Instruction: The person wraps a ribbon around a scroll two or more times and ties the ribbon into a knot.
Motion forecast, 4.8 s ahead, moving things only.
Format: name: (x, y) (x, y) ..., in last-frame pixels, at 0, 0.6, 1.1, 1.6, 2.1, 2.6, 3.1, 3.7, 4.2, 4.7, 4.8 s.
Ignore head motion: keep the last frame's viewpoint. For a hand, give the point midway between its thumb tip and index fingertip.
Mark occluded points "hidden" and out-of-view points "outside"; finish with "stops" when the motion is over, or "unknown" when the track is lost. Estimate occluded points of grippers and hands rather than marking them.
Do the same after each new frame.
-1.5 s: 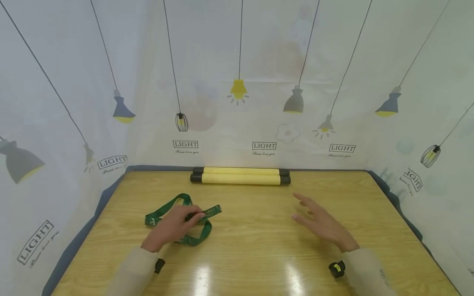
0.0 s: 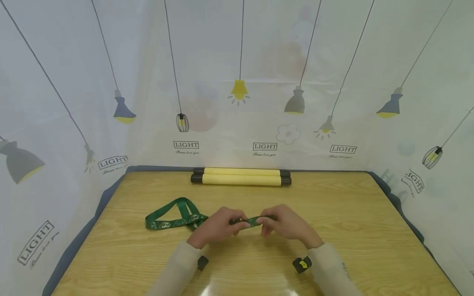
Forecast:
green patterned ribbon: (189, 219) (240, 221) (232, 219) (235, 218) (238, 218) (237, 219) (243, 222) stops
left hand: (248, 223) (225, 226) (202, 224) (187, 224) (175, 225) (158, 226) (165, 224) stops
right hand: (258, 219) (274, 216) (292, 213) (307, 211) (318, 210) (326, 211) (339, 217) (339, 218) (334, 202) (296, 189) (290, 187)

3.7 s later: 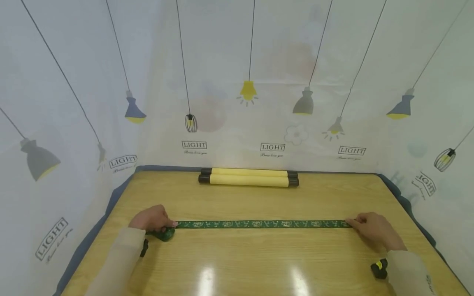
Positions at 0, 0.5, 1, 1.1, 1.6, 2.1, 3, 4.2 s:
right hand: (347, 220) (342, 204) (304, 190) (298, 188) (275, 180) (253, 177) (241, 175) (246, 180)

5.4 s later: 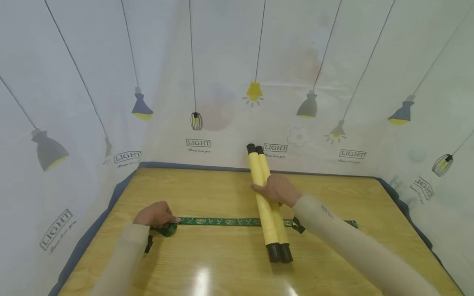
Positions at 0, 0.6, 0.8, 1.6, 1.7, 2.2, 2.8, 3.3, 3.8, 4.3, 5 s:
green patterned ribbon: (250, 222) (242, 222) (241, 222) (240, 221) (239, 221) (242, 221) stops
yellow scroll with black ends: (267, 201) (261, 224) (260, 228) stops
left hand: (178, 219) (178, 219) (178, 219) (177, 219) (178, 219) (178, 220) (177, 219) (178, 220) (177, 221) (165, 226) (148, 219)
right hand: (259, 189) (255, 217) (253, 221) (252, 221) (252, 221) (269, 210) (291, 216) (294, 220) (307, 215) (325, 204) (365, 196)

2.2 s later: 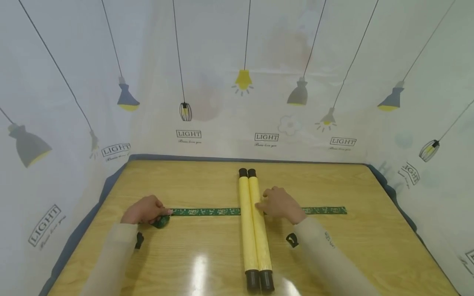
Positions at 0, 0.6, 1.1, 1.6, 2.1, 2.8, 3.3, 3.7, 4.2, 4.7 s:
left hand: (170, 212) (169, 212) (170, 212) (169, 213) (157, 219) (139, 213) (122, 210) (109, 207) (109, 210) (141, 202)
right hand: (260, 200) (282, 205) (285, 209) (298, 204) (315, 193) (353, 184) (373, 183) (379, 191) (378, 192) (362, 192)

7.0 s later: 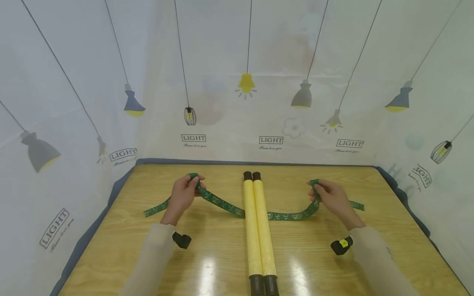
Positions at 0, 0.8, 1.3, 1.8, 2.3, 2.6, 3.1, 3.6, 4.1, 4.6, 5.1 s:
green patterned ribbon: (241, 213) (241, 212) (241, 213) (256, 179) (256, 182) (257, 191) (260, 197) (255, 195) (256, 193) (257, 193) (264, 197)
left hand: (204, 176) (231, 171) (247, 176) (255, 187) (257, 193) (253, 191) (248, 187) (248, 181) (251, 184) (253, 188) (254, 178)
right hand: (308, 182) (276, 178) (264, 183) (257, 180) (255, 187) (263, 194) (279, 184) (269, 216) (265, 183) (256, 207) (274, 192)

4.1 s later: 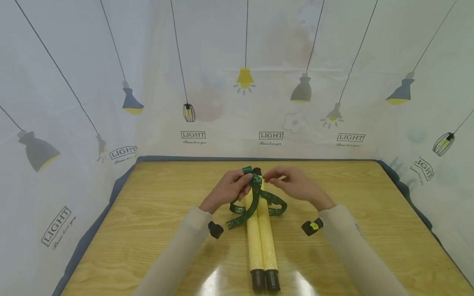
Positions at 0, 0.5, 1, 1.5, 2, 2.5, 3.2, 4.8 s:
green patterned ribbon: (256, 189) (257, 189) (264, 193) (261, 176) (274, 175) (264, 191) (257, 203) (258, 204)
left hand: (251, 180) (253, 184) (253, 174) (245, 173) (221, 167) (195, 175) (175, 185) (145, 190)
right hand: (265, 179) (256, 203) (274, 188) (287, 172) (313, 167) (330, 173) (340, 189) (371, 199)

